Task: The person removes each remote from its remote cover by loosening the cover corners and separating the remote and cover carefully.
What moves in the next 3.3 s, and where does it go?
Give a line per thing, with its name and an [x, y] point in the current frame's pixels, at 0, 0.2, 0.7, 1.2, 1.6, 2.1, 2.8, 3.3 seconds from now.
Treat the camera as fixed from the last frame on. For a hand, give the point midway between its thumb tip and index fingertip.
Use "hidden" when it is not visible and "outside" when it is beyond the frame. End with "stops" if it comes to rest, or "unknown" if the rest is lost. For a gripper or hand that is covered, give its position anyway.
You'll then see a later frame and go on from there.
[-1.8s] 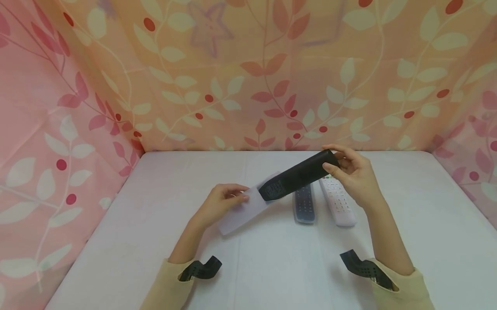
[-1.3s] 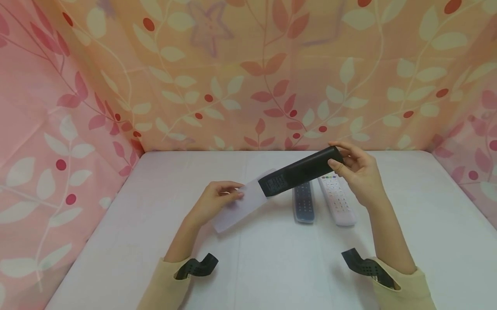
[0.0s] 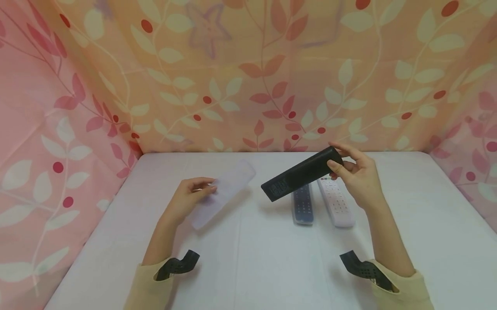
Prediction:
long black remote with white buttons: [301, 174] [300, 174] [299, 171] [297, 168] [293, 170] [289, 174] [282, 180] [279, 183]
long translucent silicone remote cover: [223, 195] [219, 196] [206, 198] [194, 201] [185, 203] [177, 203] [167, 204] [163, 206]
left hand: [214, 186] [209, 188] [195, 189] [184, 190] [175, 192] [170, 193] [159, 194] [156, 196]
right hand: [328, 154] [328, 156] [324, 157] [315, 160] [307, 165] [302, 171] [294, 182] [291, 183]

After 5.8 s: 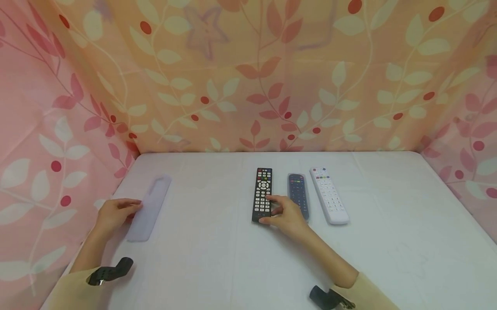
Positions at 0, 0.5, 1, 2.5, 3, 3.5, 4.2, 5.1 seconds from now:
long black remote with white buttons: [262, 195] [262, 195] [264, 178] stops
left hand: [136, 205] [136, 200] [146, 192] [216, 178] [242, 175] [266, 176] [288, 183] [292, 193]
right hand: [262, 210] [264, 207] [269, 203] [304, 182] [309, 180] [311, 180] [310, 183] [302, 196]

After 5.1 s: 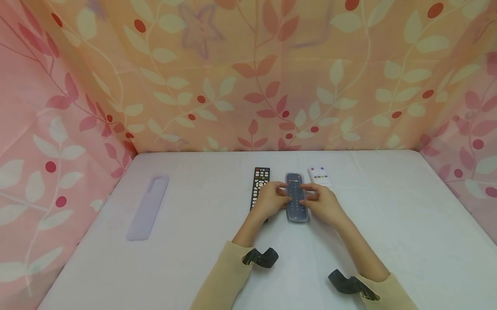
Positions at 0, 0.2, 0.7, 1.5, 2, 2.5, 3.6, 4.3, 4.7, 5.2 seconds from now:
short black remote in translucent cover: [296, 197] [296, 197] [296, 193] [298, 190] [300, 187] [300, 184] [301, 186] [295, 191] stops
left hand: [290, 193] [290, 193] [290, 189] [290, 186] [291, 185] [290, 181] [292, 182] [290, 182] stops
right hand: [300, 195] [301, 197] [305, 190] [307, 186] [307, 182] [310, 180] [306, 181] [302, 185] [301, 186] [302, 181]

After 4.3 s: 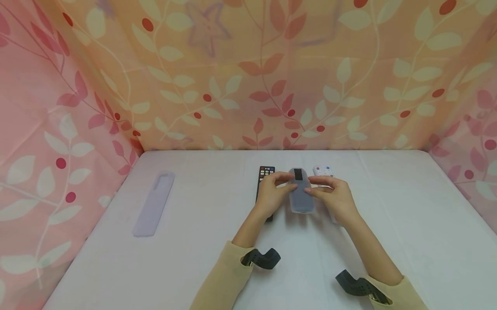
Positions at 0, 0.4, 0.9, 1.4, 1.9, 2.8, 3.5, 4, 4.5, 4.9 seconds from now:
left hand: [295, 181] [293, 179] [293, 178] [291, 176] [294, 175] [295, 168] stops
right hand: [307, 185] [307, 185] [308, 180] [305, 174] [308, 172] stops

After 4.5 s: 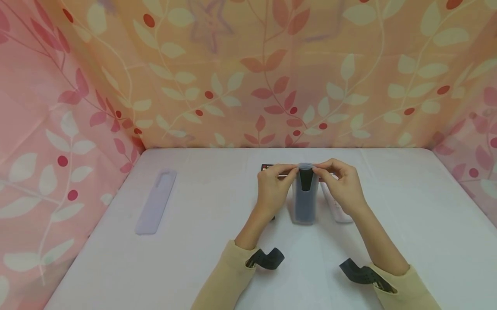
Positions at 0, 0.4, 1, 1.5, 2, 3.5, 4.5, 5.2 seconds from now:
short black remote in translucent cover: [304, 194] [304, 189] [301, 183] stops

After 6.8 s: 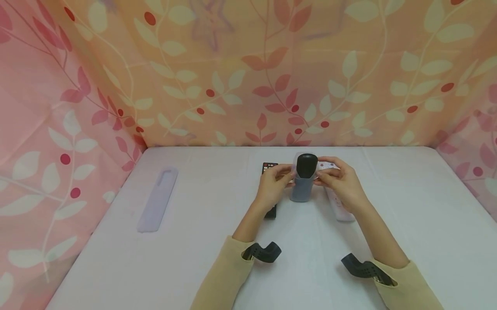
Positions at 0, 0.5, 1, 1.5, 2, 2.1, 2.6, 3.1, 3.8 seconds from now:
left hand: [296, 171] [300, 173] [302, 172] [303, 171] [304, 172] [304, 172] [301, 173] [291, 182] [283, 184]
right hand: [317, 167] [316, 165] [319, 161] [321, 159] [317, 162] [317, 163] [318, 163] [322, 161] [325, 159]

